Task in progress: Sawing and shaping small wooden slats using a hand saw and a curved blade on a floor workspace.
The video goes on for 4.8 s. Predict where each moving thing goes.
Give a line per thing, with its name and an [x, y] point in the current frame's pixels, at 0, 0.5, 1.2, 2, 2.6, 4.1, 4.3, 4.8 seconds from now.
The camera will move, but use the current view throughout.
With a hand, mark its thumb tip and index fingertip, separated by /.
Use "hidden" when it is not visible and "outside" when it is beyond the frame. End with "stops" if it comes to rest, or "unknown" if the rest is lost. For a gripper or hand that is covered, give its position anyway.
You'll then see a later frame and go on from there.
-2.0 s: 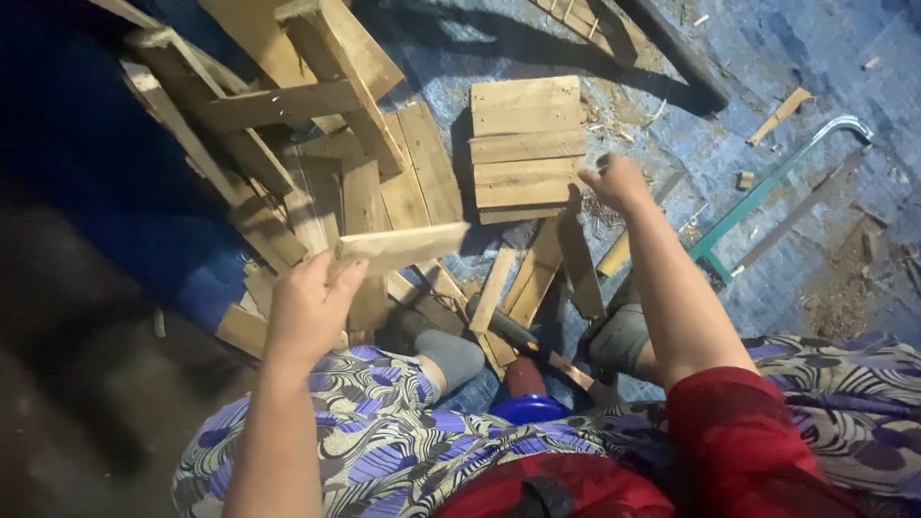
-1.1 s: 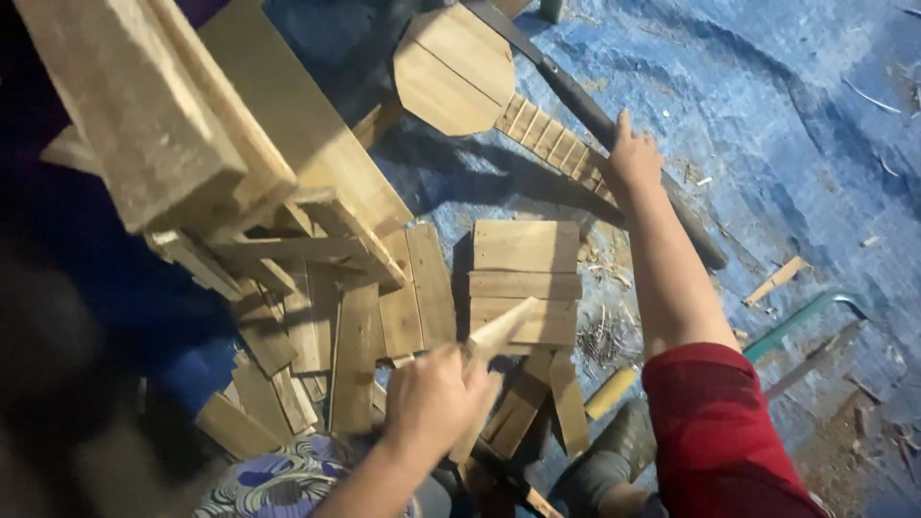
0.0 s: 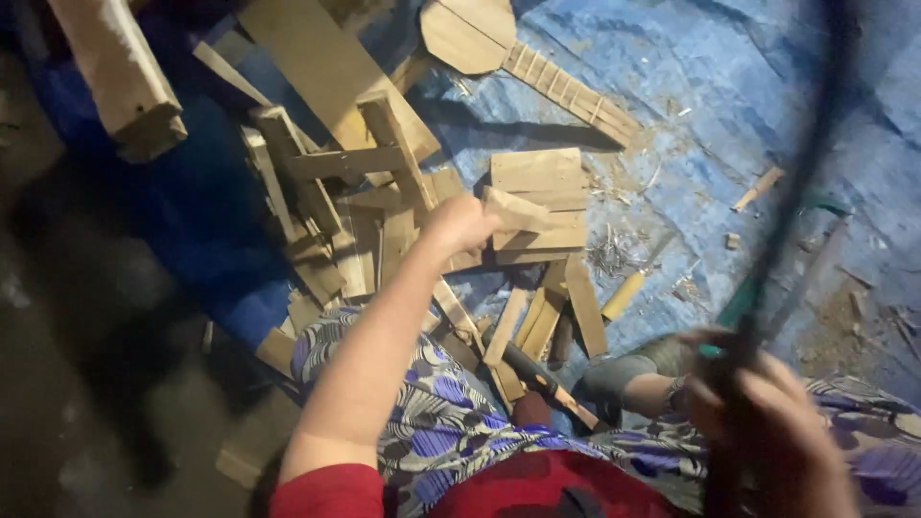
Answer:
long-handled curved blade: [748, 338] [593, 300] [536, 285] [520, 288] [555, 289] [535, 295] stops
left hand: [492, 219]/[477, 234] [476, 237]/[459, 247] [474, 241]/[457, 259] [465, 243]/[445, 259] [460, 238]/[441, 254] [475, 239]/[473, 254] [480, 235]/[471, 255] [478, 246]/[463, 267]
right hand: [721, 377]/[693, 329] [565, 287]/[558, 255] [523, 281]/[522, 273] [511, 285]/[511, 271] [529, 272]/[533, 272] [520, 288]/[522, 274] [514, 295]/[514, 279] [512, 294]/[513, 281]

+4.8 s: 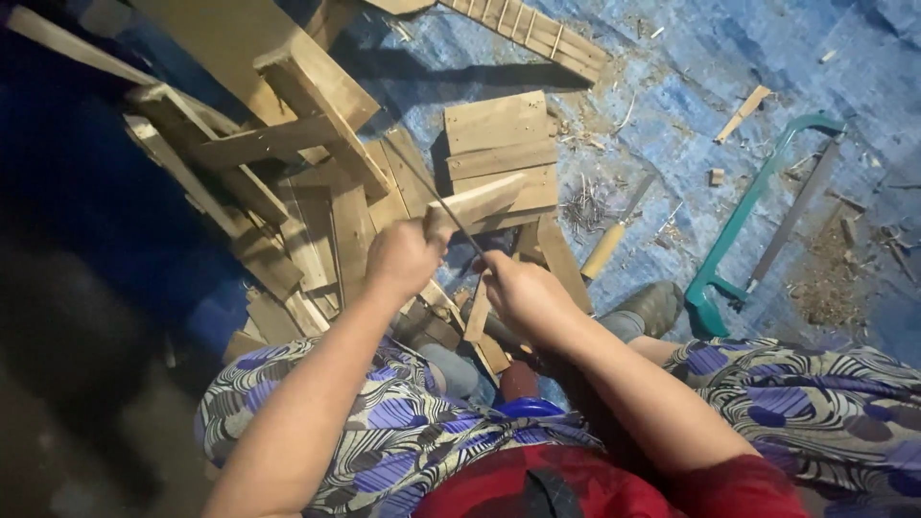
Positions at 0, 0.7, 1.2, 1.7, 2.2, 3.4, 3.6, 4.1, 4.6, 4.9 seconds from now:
pale wooden slat: [475, 203] [469, 202] [467, 200] [466, 202] [464, 204] [459, 190] stops
long-handled curved blade: [509, 288] [513, 283] [511, 276] [521, 273] [549, 270] [528, 278] [525, 286] [513, 283] [517, 275] [506, 279]
left hand: [442, 235]/[430, 258] [438, 237]/[431, 258] [433, 228]/[428, 252] [432, 234]/[425, 253] [432, 232]/[428, 254] [403, 194]/[422, 175] [406, 193]/[421, 176] [404, 198]/[418, 185] [404, 206]/[419, 188] [396, 203]/[416, 188]
right hand: [486, 286]/[486, 269] [491, 278]/[490, 260] [489, 266]/[491, 252] [490, 268]/[490, 254] [513, 257]/[523, 244] [504, 263]/[501, 253] [498, 272]/[493, 266] [491, 283]/[487, 269] [494, 267]/[495, 259] [487, 279]/[483, 262]

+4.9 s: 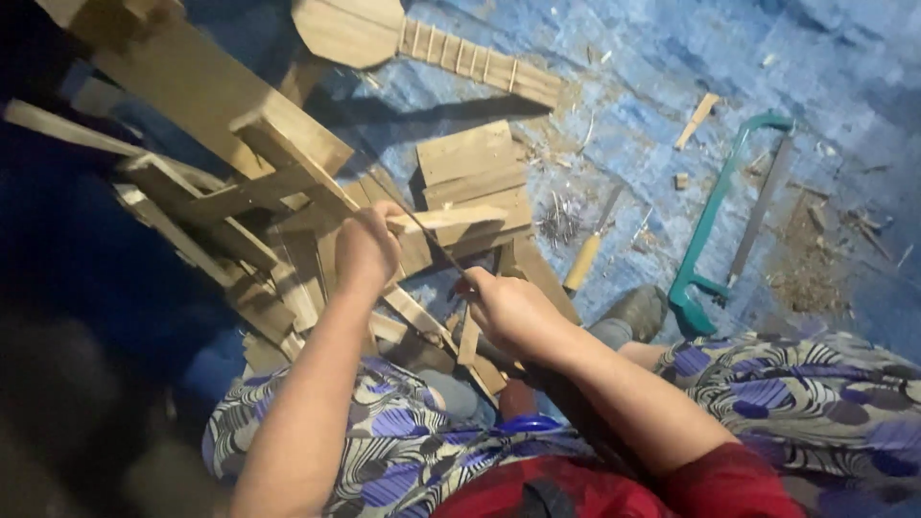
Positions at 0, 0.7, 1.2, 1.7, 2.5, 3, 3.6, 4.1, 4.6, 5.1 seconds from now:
pale wooden slat: [443, 220] [441, 213] [449, 196] [437, 217] [445, 223] [453, 228] [457, 236] [452, 232] [440, 237] [451, 240]
long-handled curved blade: [492, 302] [531, 282] [516, 284] [553, 273] [504, 289] [503, 291] [528, 285] [524, 287] [602, 284] [538, 287]
left hand: [382, 238]/[400, 222] [395, 237]/[401, 205] [429, 218]/[387, 203] [402, 209]/[370, 214] [420, 253]/[412, 276] [441, 258]/[435, 246] [435, 272]/[429, 251] [424, 261]/[421, 249] [394, 274]/[394, 253] [419, 268]/[416, 251]
right hand: [474, 304]/[469, 288] [505, 267]/[509, 264] [505, 273]/[510, 258] [530, 255]/[527, 239] [485, 280]/[483, 270] [486, 282]/[486, 270] [507, 266]/[511, 256] [501, 276]/[506, 273] [573, 246]/[571, 235] [514, 280]/[523, 270]

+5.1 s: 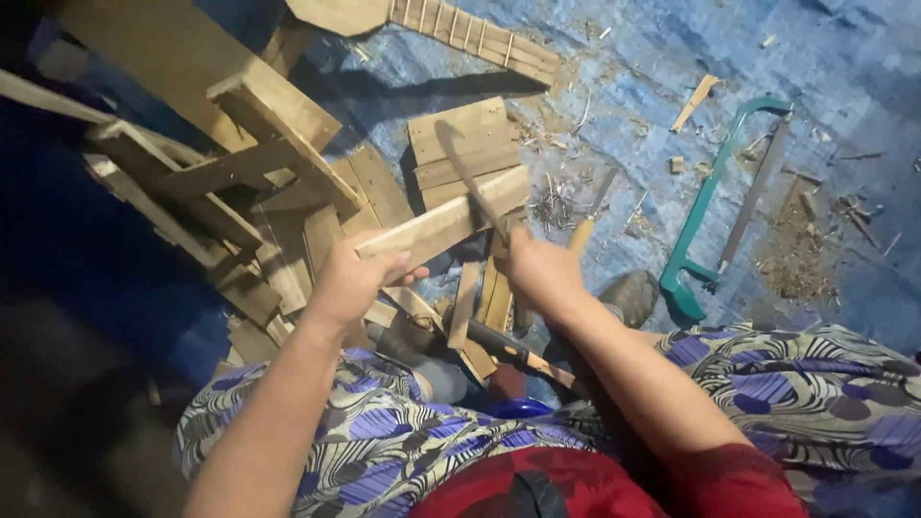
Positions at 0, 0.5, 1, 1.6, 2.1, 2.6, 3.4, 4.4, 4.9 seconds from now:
pale wooden slat: [443, 224] [430, 233] [420, 208] [426, 198] [437, 206] [431, 211] [422, 213] [222, 322] [121, 376]
long-handled curved blade: [532, 273] [616, 268] [479, 301] [482, 294] [479, 290] [496, 291] [518, 289] [579, 276] [496, 267]
left hand: [409, 254]/[407, 236] [391, 269]/[391, 241] [370, 249]/[368, 232] [410, 219]/[362, 182] [407, 207]/[364, 184] [416, 214]/[375, 186] [401, 207]/[359, 182] outside/[4, 345] outside/[40, 360]
right hand: [508, 267]/[517, 257] [591, 218]/[586, 213] [463, 299]/[467, 287] [466, 289]/[469, 275] [463, 284]/[463, 270] [472, 274]/[474, 262] [491, 265]/[494, 260] [544, 252]/[528, 230] [438, 262]/[440, 241]

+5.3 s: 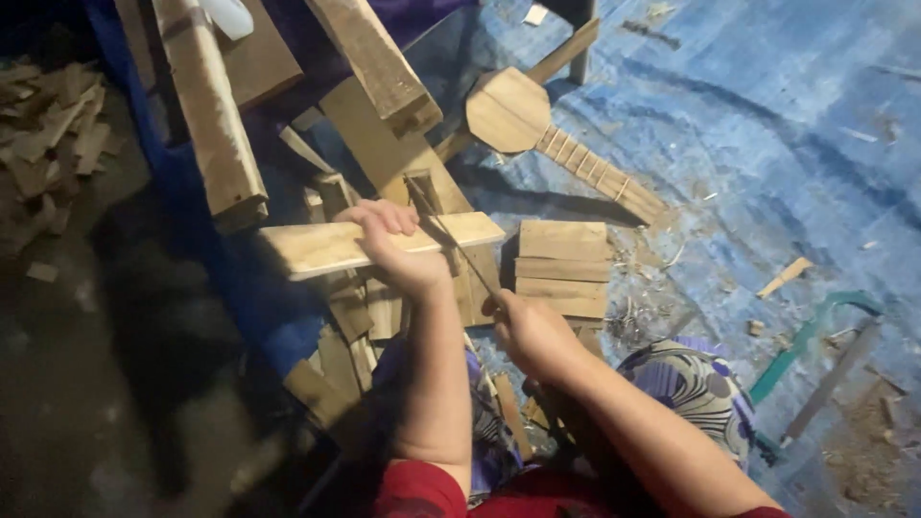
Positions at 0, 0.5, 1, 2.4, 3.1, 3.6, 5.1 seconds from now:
pale wooden slat: [383, 242] [374, 242] [346, 258] [367, 216] [386, 256] [348, 270] [486, 280]
long-handled curved blade: [521, 325] [504, 318] [489, 331] [564, 300] [521, 328] [553, 309] [567, 340]
left hand: [349, 207]/[375, 230] [367, 210]/[373, 234] [332, 238]/[344, 254] [328, 192]/[333, 196] [350, 248]/[399, 231] [301, 265]/[349, 242] [494, 279]/[481, 271]
right hand: [497, 332]/[490, 307] [484, 318]/[487, 302] [472, 327]/[471, 314] [515, 258]/[509, 247] [497, 317]/[493, 310] [520, 284]/[518, 275] [543, 319]/[549, 310]

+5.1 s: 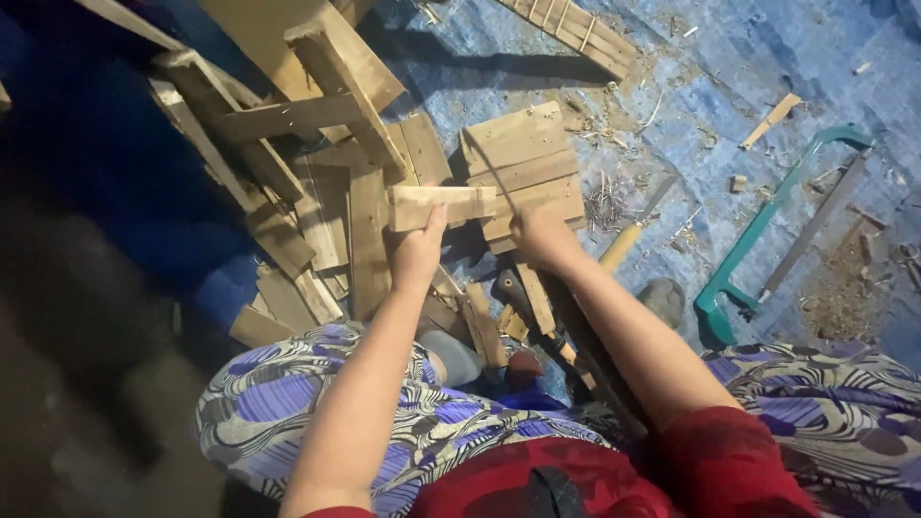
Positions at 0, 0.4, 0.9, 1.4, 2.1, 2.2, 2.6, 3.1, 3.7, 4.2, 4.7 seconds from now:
pale wooden slat: [440, 206] [432, 229] [433, 237] [426, 240] [426, 247] [430, 234] [430, 230] [431, 235] [429, 245] [390, 257] [354, 250]
long-handled curved blade: [543, 259] [521, 266] [512, 273] [509, 276] [528, 269] [518, 263] [512, 257] [501, 259] [520, 252] [520, 262] [530, 252]
left hand: [450, 205]/[432, 194] [447, 239]/[424, 234] [438, 239]/[421, 237] [434, 238]/[415, 235] [432, 249]/[415, 240] [435, 250]/[417, 243] [438, 249]/[419, 244] [439, 250]/[420, 242] [444, 252]/[421, 243] [388, 263]/[357, 254] [331, 258]/[301, 240]
right hand: [514, 239]/[519, 224] [497, 247]/[501, 244] [488, 251]/[492, 247] [489, 255]/[494, 252] [502, 239]/[506, 242] [496, 244]/[499, 243] [492, 247]/[494, 238] [483, 238]/[490, 237] [494, 232]/[498, 235] [492, 249]/[495, 241] [490, 215]/[490, 207]

